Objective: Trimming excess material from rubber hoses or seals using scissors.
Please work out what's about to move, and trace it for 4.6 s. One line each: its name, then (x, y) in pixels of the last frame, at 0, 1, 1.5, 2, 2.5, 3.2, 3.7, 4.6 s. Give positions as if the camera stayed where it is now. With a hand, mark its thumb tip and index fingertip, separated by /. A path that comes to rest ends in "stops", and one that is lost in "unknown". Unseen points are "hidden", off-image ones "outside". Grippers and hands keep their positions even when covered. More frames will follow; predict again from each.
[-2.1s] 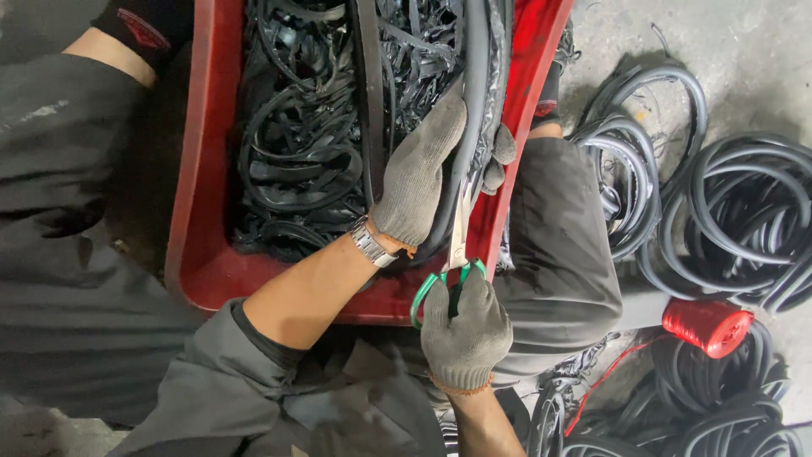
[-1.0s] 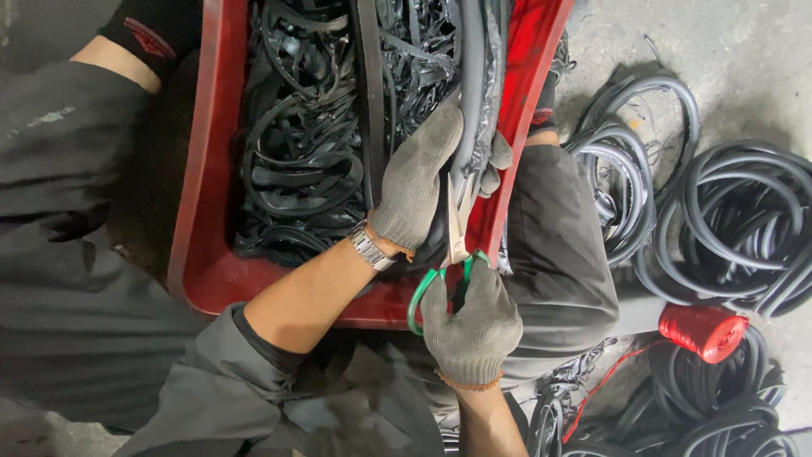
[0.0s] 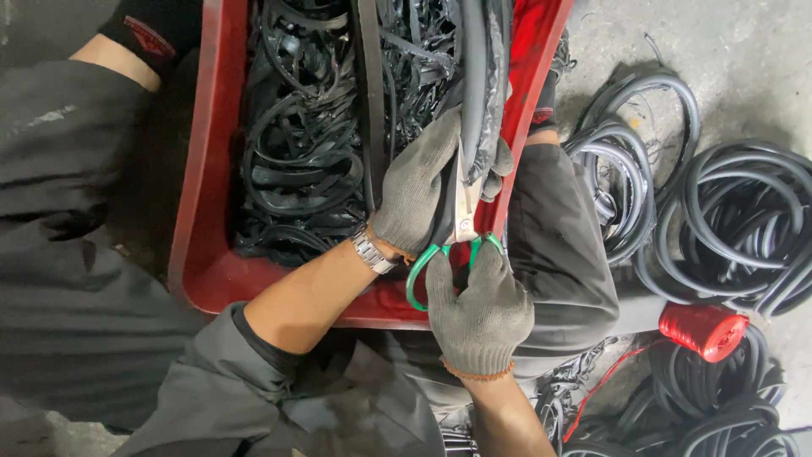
green-handled scissors: (463, 225) (473, 259) (471, 255) (482, 253) (488, 250) (483, 241) (492, 242) (493, 221)
large dark rubber seal ring: (478, 102) (479, 116) (484, 121) (480, 129) (488, 129) (479, 128) (478, 131) (475, 134)
thin rubber trim strip: hidden (490, 160) (494, 167) (491, 182) (499, 183) (494, 181) (502, 188) (504, 180)
left hand: (449, 123)/(497, 113) (454, 73)/(494, 76) (458, 127)/(496, 121) (456, 122)/(491, 118) (466, 137)/(499, 108) (455, 133)/(490, 113) (457, 138)/(484, 107) (457, 144)/(478, 111)
right hand: (438, 253)/(469, 257) (459, 290)/(485, 269) (451, 287)/(477, 282) (465, 285)/(487, 275) (471, 277)/(493, 271) (464, 274)/(490, 263) (478, 272)/(493, 269) (483, 257)/(502, 248)

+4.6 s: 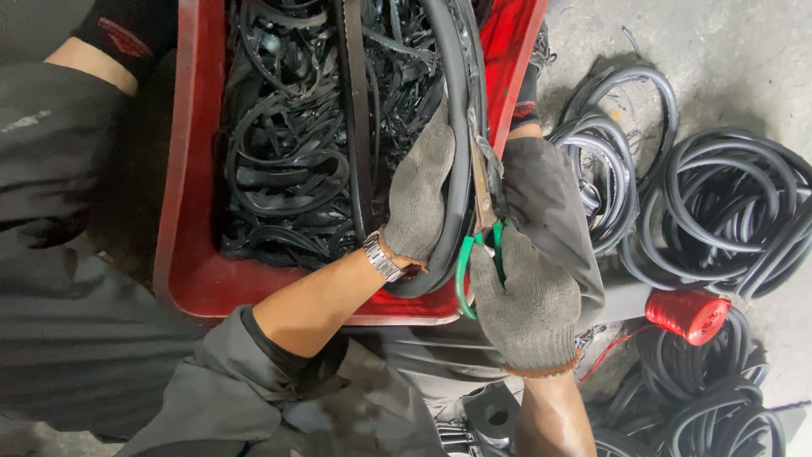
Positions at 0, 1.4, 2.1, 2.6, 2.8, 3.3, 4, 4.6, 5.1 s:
green-handled scissors: (485, 213) (473, 224) (468, 241) (504, 254) (505, 252) (497, 243) (448, 251) (443, 240) (470, 247)
large dark rubber seal ring: (463, 127) (445, 120) (442, 134) (489, 143) (486, 142) (508, 99) (457, 111) (445, 109) (449, 108)
thin rubber trim strip: (494, 171) (458, 131) (439, 66) outside outside outside hidden hidden hidden
left hand: (445, 137)/(466, 103) (438, 138)/(409, 85) outside (291, 46)/(285, 8) (379, 17)/(387, 50) (449, 6)/outside (417, 54)/(480, 87) (403, 54)/(470, 78) (407, 50)/(472, 81)
right hand: (476, 250)/(495, 240) (423, 267)/(448, 249) (424, 279)/(441, 267) (462, 280)/(472, 247) (455, 284)/(471, 245) (441, 267)/(457, 240) (428, 281)/(465, 259) (425, 265)/(460, 251) (455, 270)/(472, 262)

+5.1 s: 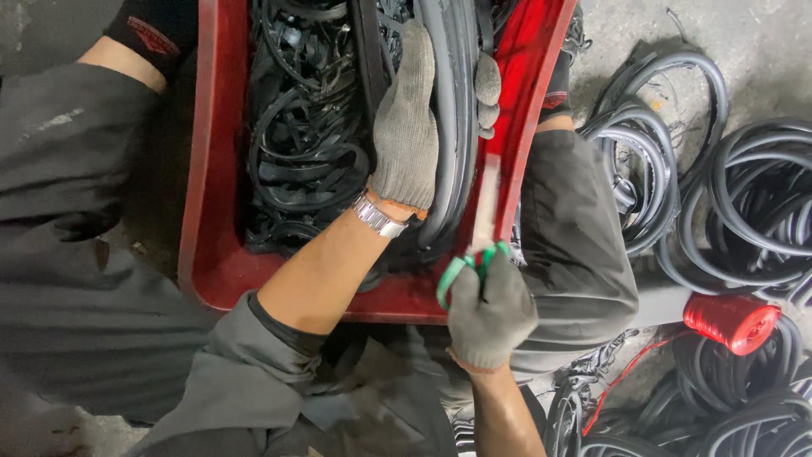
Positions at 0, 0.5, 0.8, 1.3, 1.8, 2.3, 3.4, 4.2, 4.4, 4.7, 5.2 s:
green-handled scissors: (481, 241) (461, 241) (458, 234) (487, 233) (466, 251) (464, 236) (468, 255) (470, 224) (470, 223) (474, 220) (484, 234)
left hand: (409, 36)/(480, 67) (412, 64)/(476, 43) (411, 66)/(470, 84) (410, 70)/(477, 61) (427, 107)/(485, 79) (428, 111)/(486, 81) (432, 123)/(485, 96) (432, 120)/(484, 97) (433, 120)/(482, 93) (433, 121)/(488, 99) (440, 137)/(494, 110)
right hand: (465, 265)/(483, 258) (442, 272)/(478, 252) (438, 261)/(476, 246) (470, 258)/(485, 245) (451, 283)/(480, 262) (448, 266)/(484, 245) (457, 291)/(480, 269) (454, 258)/(485, 242) (454, 257)/(486, 243) (462, 254)/(484, 240) (473, 267)/(502, 240)

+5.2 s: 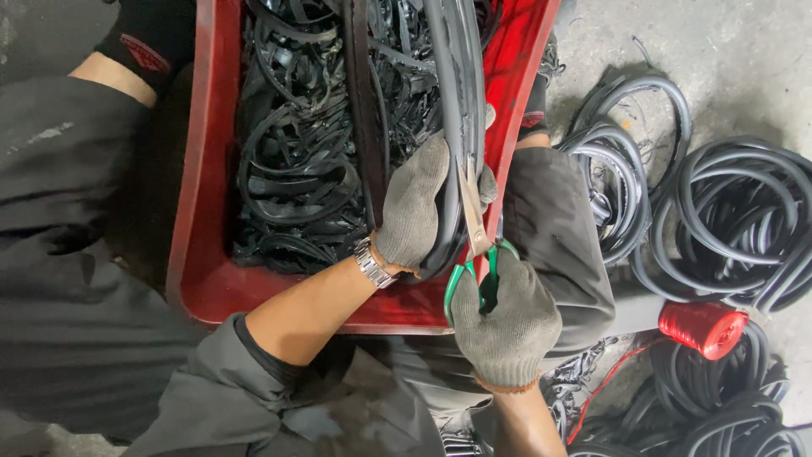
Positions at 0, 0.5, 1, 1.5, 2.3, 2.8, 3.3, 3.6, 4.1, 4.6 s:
green-handled scissors: (478, 237) (476, 217) (478, 212) (475, 240) (508, 197) (485, 236) (457, 229) (458, 220) (500, 239) (465, 229)
large dark rubber seal ring: (463, 105) (464, 104) (461, 104) (475, 114) (464, 105) (468, 101) (477, 101) (470, 101) (472, 104) (479, 98)
left hand: (439, 144)/(487, 119) (441, 146)/(486, 136) (440, 146)/(485, 124) (431, 143)/(480, 132) (423, 110)/(475, 76) (433, 109)/(481, 77) (446, 99)/(484, 79) (442, 96)/(474, 69) (446, 93)/(481, 65) (450, 114)/(483, 105)
right hand: (468, 269)/(495, 243) (459, 253)/(492, 230) (467, 248)/(492, 239) (460, 256)/(478, 242) (463, 192)/(507, 180) (447, 258)/(470, 240) (432, 259)/(474, 231) (438, 247)/(479, 230) (479, 259)/(497, 237) (444, 258)/(484, 237)

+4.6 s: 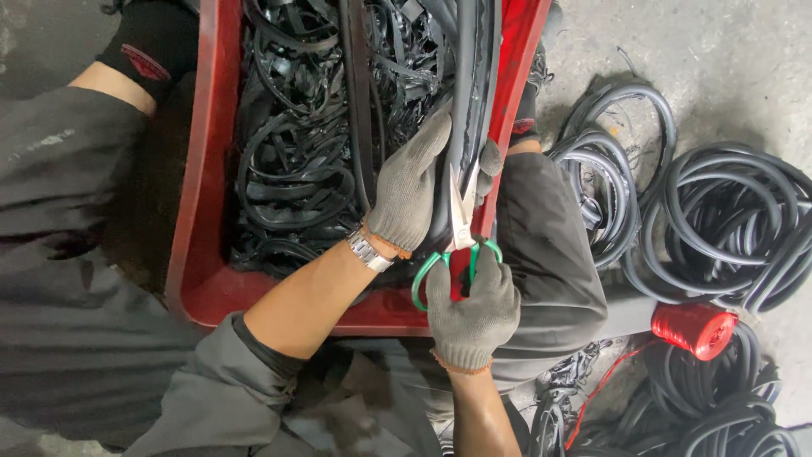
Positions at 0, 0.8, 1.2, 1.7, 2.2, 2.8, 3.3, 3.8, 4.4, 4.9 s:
green-handled scissors: (461, 235) (469, 215) (484, 231) (468, 220) (477, 218) (468, 244) (473, 236) (457, 262) (459, 261) (463, 249)
left hand: (443, 124)/(474, 115) (445, 127)/(479, 120) (438, 154)/(467, 137) (444, 160)/(482, 163) (451, 161)/(485, 145) (454, 79)/(495, 61) (444, 91)/(482, 83) (448, 85)/(480, 61) (446, 92)/(479, 71) (444, 111)/(481, 90)
right hand: (440, 265)/(479, 243) (451, 244)/(476, 238) (468, 267)/(495, 238) (439, 250)/(487, 232) (458, 248)/(489, 235) (445, 271)/(486, 249) (460, 264)/(483, 257) (437, 290)/(472, 272) (446, 285)/(476, 267) (445, 278)/(468, 275)

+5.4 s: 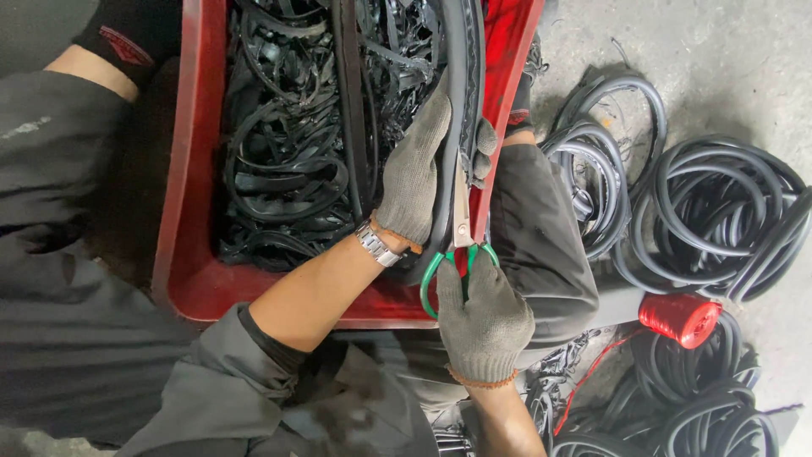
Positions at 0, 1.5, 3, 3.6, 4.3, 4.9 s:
green-handled scissors: (462, 231) (463, 224) (468, 217) (467, 200) (477, 220) (454, 231)
left hand: (439, 105)/(473, 96) (432, 133)/(460, 102) (432, 143)/(464, 129) (429, 138)/(459, 116) (416, 22)/(486, 35) (434, 39)/(492, 46)
right hand: (447, 262)/(467, 263) (442, 256)/(472, 244) (451, 250)/(475, 237) (454, 232)/(479, 225) (470, 254)/(483, 247) (433, 256)/(467, 249)

